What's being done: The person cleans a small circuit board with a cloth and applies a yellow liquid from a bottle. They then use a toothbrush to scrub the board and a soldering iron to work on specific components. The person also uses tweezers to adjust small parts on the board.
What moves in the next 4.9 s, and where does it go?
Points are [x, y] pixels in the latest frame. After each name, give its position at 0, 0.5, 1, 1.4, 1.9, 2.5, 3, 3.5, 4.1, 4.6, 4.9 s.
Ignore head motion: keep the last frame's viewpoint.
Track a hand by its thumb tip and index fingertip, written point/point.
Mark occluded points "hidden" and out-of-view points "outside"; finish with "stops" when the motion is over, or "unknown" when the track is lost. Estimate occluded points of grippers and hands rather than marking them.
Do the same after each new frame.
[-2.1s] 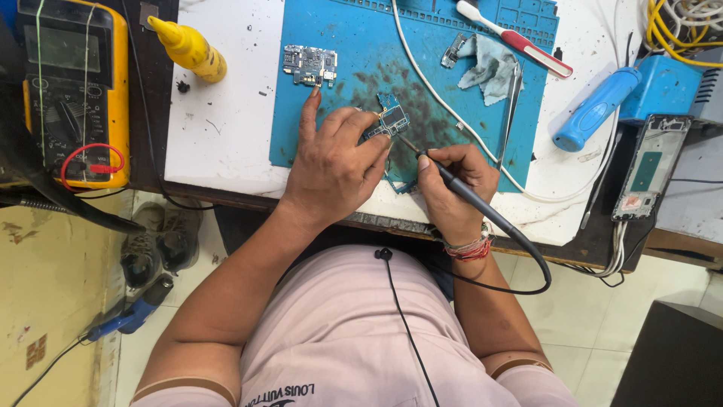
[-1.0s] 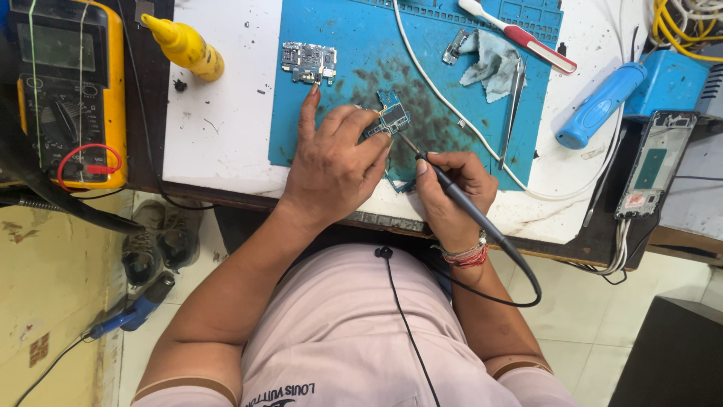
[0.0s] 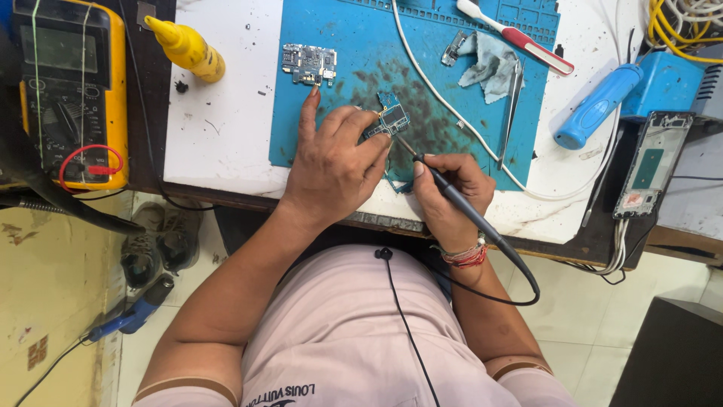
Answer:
black soldering iron: [451, 192] [451, 191] [450, 191] [460, 188] [624, 117] [644, 181] [464, 183] [447, 190] stops
left hand: [386, 151]/[384, 142] [385, 152]/[384, 141] [385, 152]/[384, 143] [384, 151]/[382, 140] [494, 269]/[486, 180] [515, 333]/[524, 298] [386, 180]/[385, 166] [387, 171]/[382, 140] stops
right hand: [421, 163]/[430, 160] [421, 162]/[430, 159] [421, 161]/[430, 158] [440, 162]/[448, 152] [687, 172]/[649, 99] outside/[685, 210] [446, 161]/[453, 142] [421, 167]/[428, 160] stops

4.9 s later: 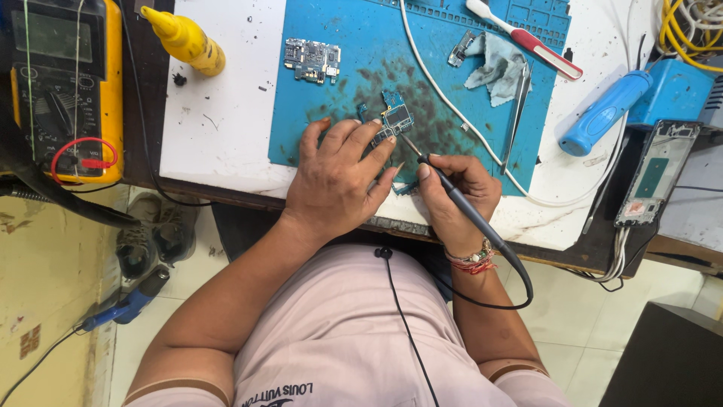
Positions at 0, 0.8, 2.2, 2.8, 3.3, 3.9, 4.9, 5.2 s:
black soldering iron: [454, 193] [454, 193] [453, 194] [462, 193] [517, 206] [457, 156] [486, 167] [486, 167]
right hand: [426, 166]/[432, 159] [426, 167]/[433, 159] [426, 167]/[433, 159] [440, 167]/[447, 159] [467, 163]/[471, 159] [474, 140]/[463, 98] [456, 254]/[472, 235] [455, 282]/[459, 269]

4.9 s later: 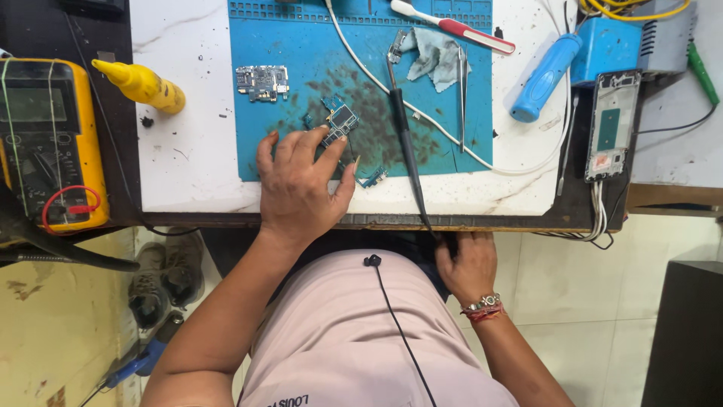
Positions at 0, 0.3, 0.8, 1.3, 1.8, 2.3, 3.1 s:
black soldering iron: [402, 128] [402, 128] [402, 128] [402, 128] [402, 128] [402, 128] [411, 68]
translucent tube with green label: hidden hidden hidden hidden [475, 248] [408, 222] [293, 122]
left hand: [351, 168]/[340, 141] [351, 169]/[340, 142] [351, 169]/[340, 142] [354, 169]/[341, 144] [354, 171]/[342, 142] [396, 237]/[399, 200] [290, 141]/[287, 115]
right hand: [442, 244]/[454, 222] [446, 271]/[447, 258] [444, 246]/[455, 231] [413, 239]/[432, 235] [477, 257]/[486, 245] [426, 226]/[428, 201] [424, 83]/[435, 83]

